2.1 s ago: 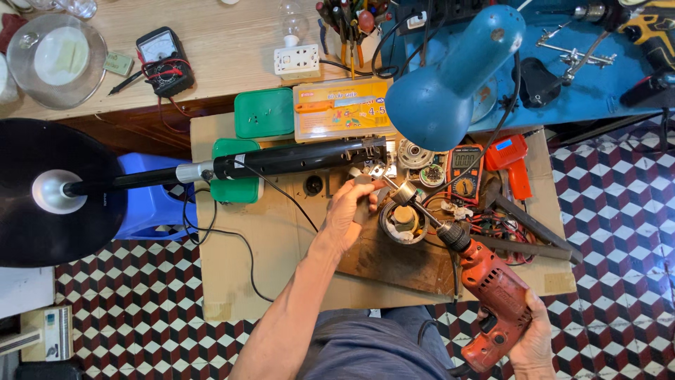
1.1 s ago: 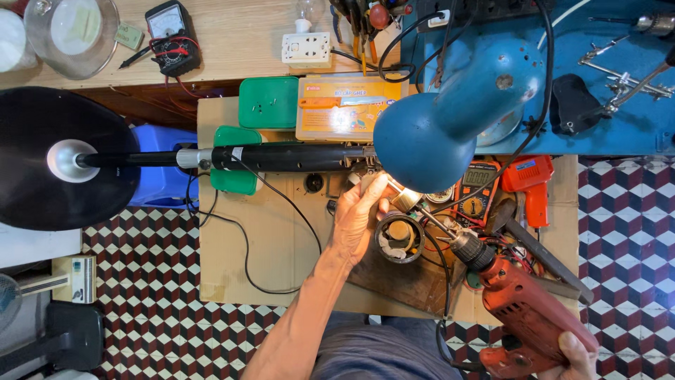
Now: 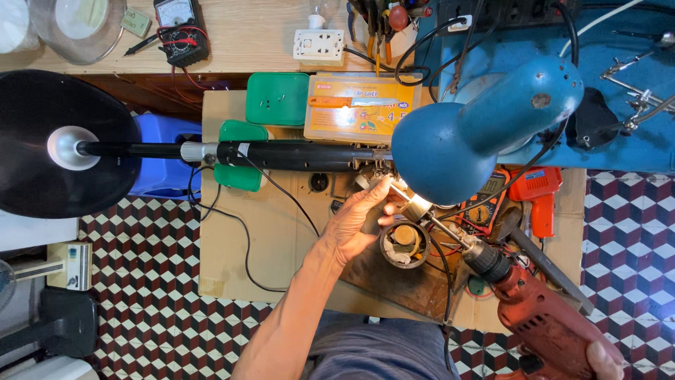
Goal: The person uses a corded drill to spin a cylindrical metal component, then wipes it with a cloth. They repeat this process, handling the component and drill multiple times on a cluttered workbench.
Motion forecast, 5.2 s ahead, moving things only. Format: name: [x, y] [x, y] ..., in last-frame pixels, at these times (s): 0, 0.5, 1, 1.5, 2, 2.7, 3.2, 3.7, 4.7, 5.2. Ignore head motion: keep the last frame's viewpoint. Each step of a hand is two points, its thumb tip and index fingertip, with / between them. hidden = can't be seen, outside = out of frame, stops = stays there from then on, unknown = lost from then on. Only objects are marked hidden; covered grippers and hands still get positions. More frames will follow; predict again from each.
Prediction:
red corded drill: [540, 319] [533, 321] [513, 337] [510, 341] [506, 339] [500, 337] [500, 338] [500, 337] stops
metal rotor with shaft: [416, 208] [426, 204] [409, 215] [412, 217] [411, 218] [409, 216] [409, 217] [407, 217] stops
small piece of sandpaper: [373, 216] [366, 208] [379, 205] [369, 225] [367, 227] [367, 225] [367, 225] [365, 225] [361, 224] [360, 224]
left hand: [383, 181]/[398, 189] [376, 183]/[388, 185] [379, 210]/[386, 208] [379, 216]/[388, 216] [376, 209]/[386, 213] [376, 204]/[388, 210] [376, 203]/[387, 209] [375, 204]/[384, 210] [367, 202]/[379, 208] [366, 201]/[378, 209]
right hand: [609, 343]/[588, 312] [581, 338]/[552, 311] [561, 354]/[527, 325] [556, 358]/[526, 329] [552, 359]/[524, 330] [544, 355]/[516, 332] [543, 355]/[514, 332] [540, 354]/[514, 332] [538, 351]/[512, 329] [537, 351]/[509, 329]

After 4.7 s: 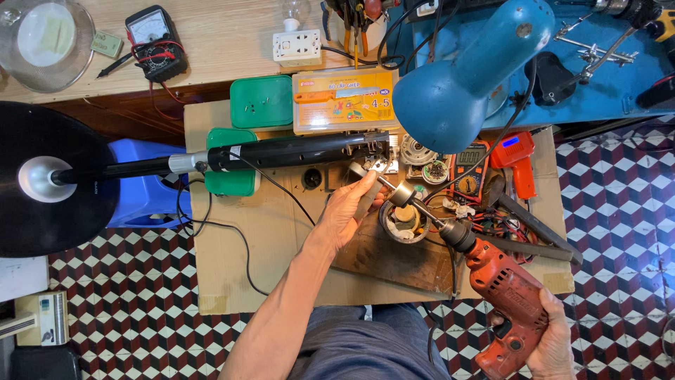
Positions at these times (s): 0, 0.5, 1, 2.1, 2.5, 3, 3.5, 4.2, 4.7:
red corded drill: [507, 285] [505, 285] [505, 286] [506, 286] [505, 284] [507, 286] [518, 290] [523, 268] [515, 256]
metal rotor with shaft: [401, 194] [400, 195] [399, 195] [398, 196] [397, 195] [399, 194] [416, 187] [413, 177] [403, 167]
small piece of sandpaper: [367, 199] [366, 200] [364, 198] [363, 198] [363, 198] [363, 196] [376, 180] [377, 161] [367, 164]
left hand: [371, 175]/[381, 183] [370, 175]/[380, 184] [367, 173]/[377, 183] [365, 174]/[376, 183] [366, 176]/[376, 187] [366, 171]/[377, 176] [373, 161]/[386, 163] [376, 139]/[389, 142] [365, 147]/[376, 148]
right hand: [546, 291]/[518, 280] [545, 291]/[516, 279] [545, 290]/[515, 278] [544, 291]/[518, 281] [543, 289]/[517, 278] [548, 293]/[521, 279] [563, 298]/[530, 278] [567, 276]/[533, 259] [560, 259]/[533, 242]

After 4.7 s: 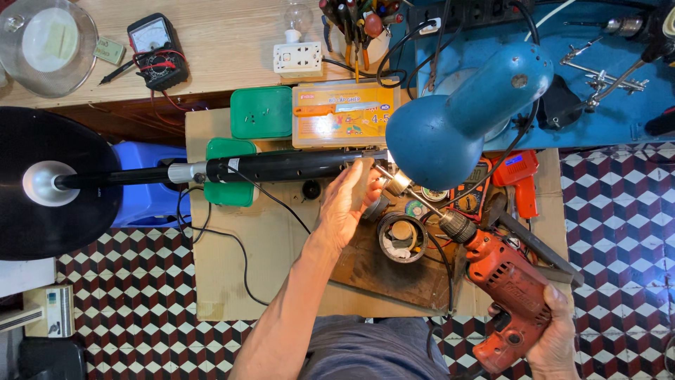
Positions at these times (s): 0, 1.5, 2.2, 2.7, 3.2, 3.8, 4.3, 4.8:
red corded drill: [507, 280] [494, 283] [491, 280] [491, 279] [484, 284] stops
metal rotor with shaft: [399, 184] [390, 180] [391, 178] [392, 176] [380, 179] stops
small piece of sandpaper: [361, 184] [401, 212] [405, 206] [409, 197] [406, 190] [413, 187] stops
left hand: [358, 167]/[370, 167] [391, 211]/[390, 207] [405, 202]/[409, 199] [396, 198]/[408, 192] [390, 200]/[394, 199] [395, 198]/[403, 194] stops
right hand: [552, 287]/[527, 265] [535, 291]/[509, 273] [531, 290]/[505, 274] [530, 292]/[504, 274] [526, 293]/[499, 275] [526, 297]/[496, 280] stops

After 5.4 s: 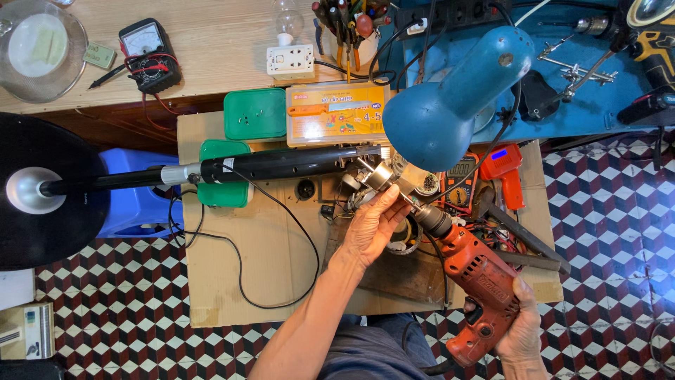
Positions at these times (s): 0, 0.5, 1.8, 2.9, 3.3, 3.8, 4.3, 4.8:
metal rotor with shaft: [379, 176] [379, 176] [380, 174] [390, 173] [391, 171] [391, 169] [396, 170] [384, 171]
small piece of sandpaper: [409, 179] [409, 179] [411, 179] [401, 202] [410, 206] [424, 217] [355, 183] [358, 166]
left hand: [392, 192]/[397, 189] [392, 193]/[396, 188] [392, 192]/[397, 187] [391, 200]/[403, 192] [395, 200]/[405, 191] [401, 207]/[405, 192] [344, 169]/[348, 163] [359, 157]/[354, 140]

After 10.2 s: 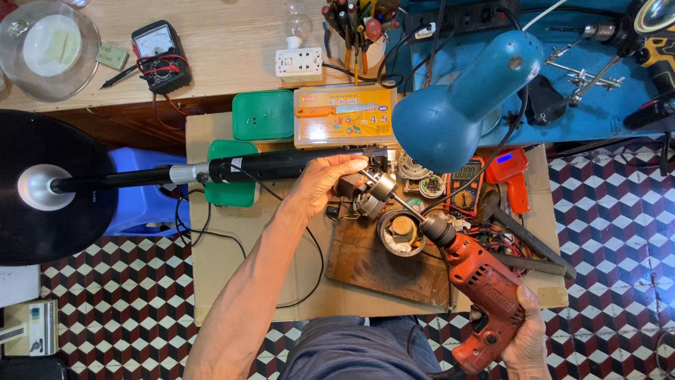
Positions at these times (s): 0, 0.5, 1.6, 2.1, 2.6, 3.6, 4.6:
red corded drill: [485, 283] [486, 283] [487, 284] [491, 285] [481, 296] [529, 366] [558, 372]
metal rotor with shaft: [382, 187] [382, 187] [383, 189] [387, 191] [363, 208] [373, 259] [383, 292]
small piece of sandpaper: [352, 180] [351, 181] [348, 181] [346, 244] hidden hidden hidden
left hand: [360, 163]/[365, 160] [360, 164]/[365, 161] [355, 161]/[358, 159] [337, 233]/[344, 229] [368, 235]/[380, 224] [345, 258]/[388, 237] [432, 323]/[472, 318]
right hand: [524, 288]/[498, 277] [524, 289]/[498, 277] [527, 290]/[500, 278] [531, 292]/[505, 278] [517, 301]/[497, 286] outside/[529, 354] outside/[548, 347]

